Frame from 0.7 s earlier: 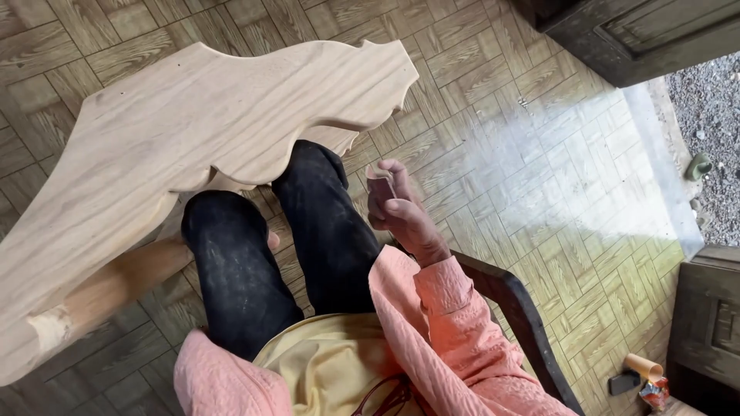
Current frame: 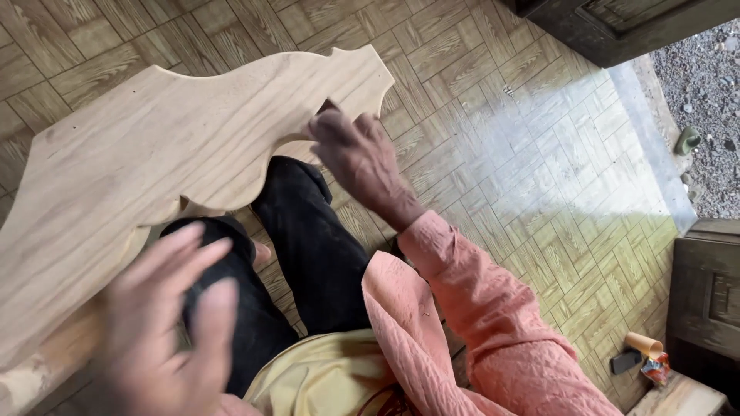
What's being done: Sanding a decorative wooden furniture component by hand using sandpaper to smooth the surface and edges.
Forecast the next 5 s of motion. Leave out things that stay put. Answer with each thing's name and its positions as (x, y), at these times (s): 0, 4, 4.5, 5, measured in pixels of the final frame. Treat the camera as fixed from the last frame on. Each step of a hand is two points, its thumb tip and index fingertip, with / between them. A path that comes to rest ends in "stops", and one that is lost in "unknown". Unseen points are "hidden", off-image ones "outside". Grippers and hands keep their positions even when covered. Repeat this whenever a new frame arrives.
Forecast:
folded reddish-brown sandpaper: (328, 110) (358, 90) (355, 106) (182, 71)
right hand: (326, 133)/(318, 124) (361, 98)/(349, 82) (386, 93)/(370, 68) (216, 99)/(196, 74)

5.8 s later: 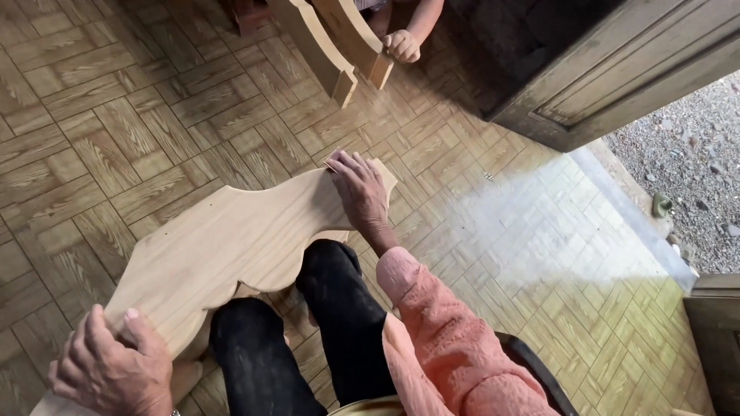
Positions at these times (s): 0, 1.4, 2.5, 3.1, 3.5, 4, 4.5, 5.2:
folded reddish-brown sandpaper: (333, 165) (338, 162) (368, 155) stops
carved pale wooden furniture component: (220, 245) (226, 244) (227, 238) (233, 232) stops
left hand: (125, 314)/(101, 308) (135, 310)/(108, 308) (136, 307)/(108, 303) (139, 303)/(114, 299) stops
right hand: (336, 177)/(332, 162) (340, 176)/(336, 161) (366, 168)/(362, 151) (369, 164)/(365, 147) stops

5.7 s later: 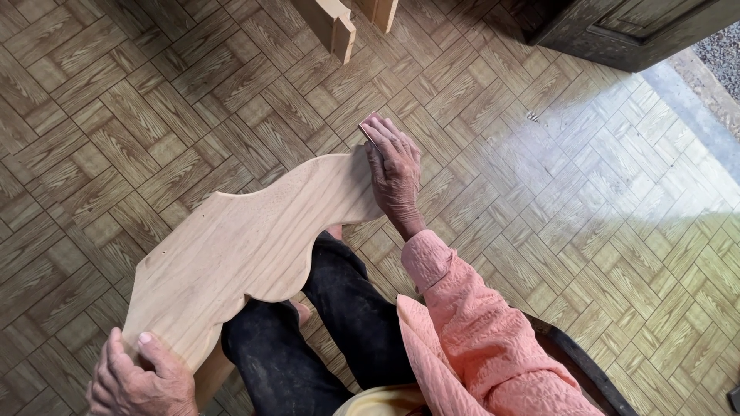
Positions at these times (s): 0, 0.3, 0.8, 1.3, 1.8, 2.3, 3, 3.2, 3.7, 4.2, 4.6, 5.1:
folded reddish-brown sandpaper: (368, 128) (369, 128) (366, 130) (368, 129) (367, 132) (367, 133) (367, 132) (368, 134) (369, 134) (363, 147) (303, 237) (402, 201)
right hand: (369, 145)/(362, 127) (368, 145)/(362, 127) (368, 145)/(361, 127) (370, 145)/(362, 128) (370, 145)/(362, 128) (369, 145)/(362, 129) (370, 145)/(361, 129) (370, 145)/(362, 129) (371, 145)/(362, 130) (364, 155)/(357, 139) (313, 245)/(297, 230) (396, 211)/(387, 202)

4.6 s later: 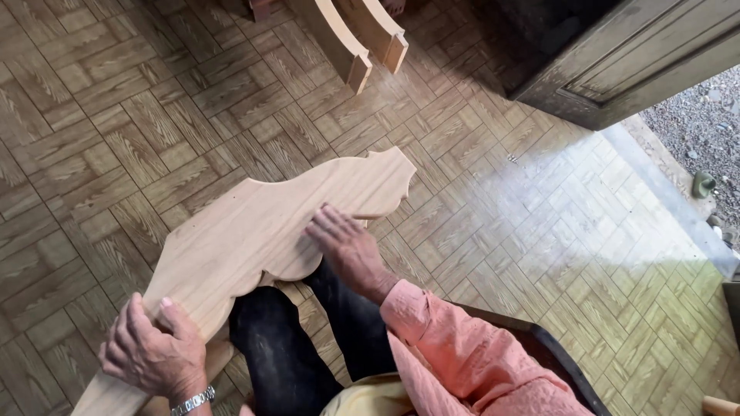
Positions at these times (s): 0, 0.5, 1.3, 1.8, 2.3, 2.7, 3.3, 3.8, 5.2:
folded reddish-brown sandpaper: (320, 223) (410, 197) (370, 246) (335, 241) (333, 237) (367, 273) (426, 239) (349, 196) (284, 199)
left hand: (162, 300)/(137, 296) (163, 303)/(139, 297) (166, 299)/(143, 294) (165, 300)/(141, 295) (162, 304)/(137, 298) (196, 291)/(152, 282) (392, 216)/(388, 179) (251, 250)/(214, 223) (222, 257)/(186, 240)
right hand: (328, 232)/(315, 217) (405, 204)/(396, 197) (376, 260)/(367, 237) (343, 261)/(339, 238) (328, 262)/(320, 238) (377, 276)/(358, 267) (429, 241)/(414, 223) (348, 211)/(336, 188) (267, 225)/(266, 188)

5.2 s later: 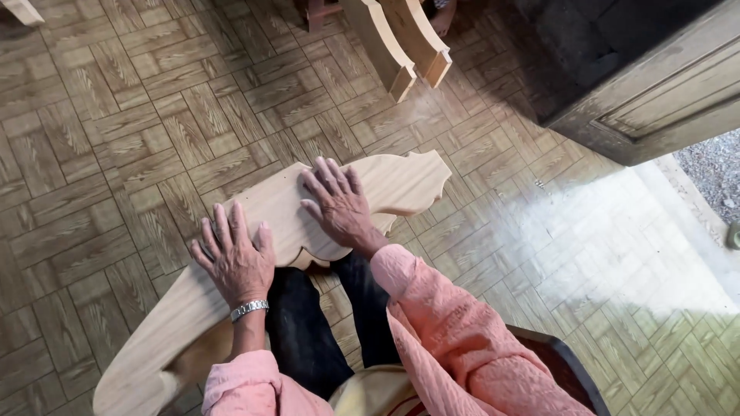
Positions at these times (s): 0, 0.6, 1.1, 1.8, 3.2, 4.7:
folded reddish-brown sandpaper: (324, 183) (373, 177) (413, 167) (418, 166) (277, 189) (196, 288)
carved pale wooden furniture component: (289, 214) (280, 217) (278, 220) (276, 219) (263, 231) (233, 253)
left hand: (264, 226)/(235, 205) (260, 225)/(231, 207) (260, 226)/(233, 206) (261, 224)/(233, 205) (245, 221)/(210, 209) (71, 401)/(93, 378)
right hand: (305, 204)/(309, 171) (355, 196)/(362, 163) (384, 182)/(394, 154) (400, 172)/(403, 160) (268, 211)/(256, 186) (215, 292)/(181, 291)

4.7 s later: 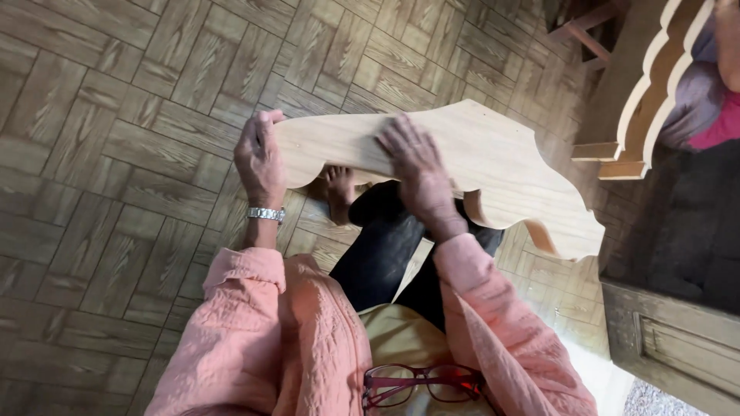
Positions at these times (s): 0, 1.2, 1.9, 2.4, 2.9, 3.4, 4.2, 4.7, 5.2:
folded reddish-brown sandpaper: (399, 136) (296, 166) (387, 155) (350, 143) (509, 179) (508, 194) (629, 223) (625, 234) (638, 224)
carved pale wooden furniture component: (474, 150) (473, 152) (474, 151) (482, 157) (481, 155) (468, 153) (495, 163) (488, 160) (470, 148)
left hand: (261, 113)/(277, 113) (211, 137)/(265, 113) (279, 127)/(270, 120) (281, 130)/(280, 126) (283, 129)/(279, 128) (264, 128)/(258, 119) (465, 157)/(471, 111) (565, 242)/(581, 221) (391, 158)/(397, 126)
right hand: (403, 154)/(391, 128) (304, 181)/(287, 160) (405, 168)/(390, 142) (362, 167)/(362, 131) (480, 190)/(505, 164) (497, 211)/(504, 181) (634, 233)/(624, 224) (624, 239)/(616, 234) (633, 234)/(621, 228)

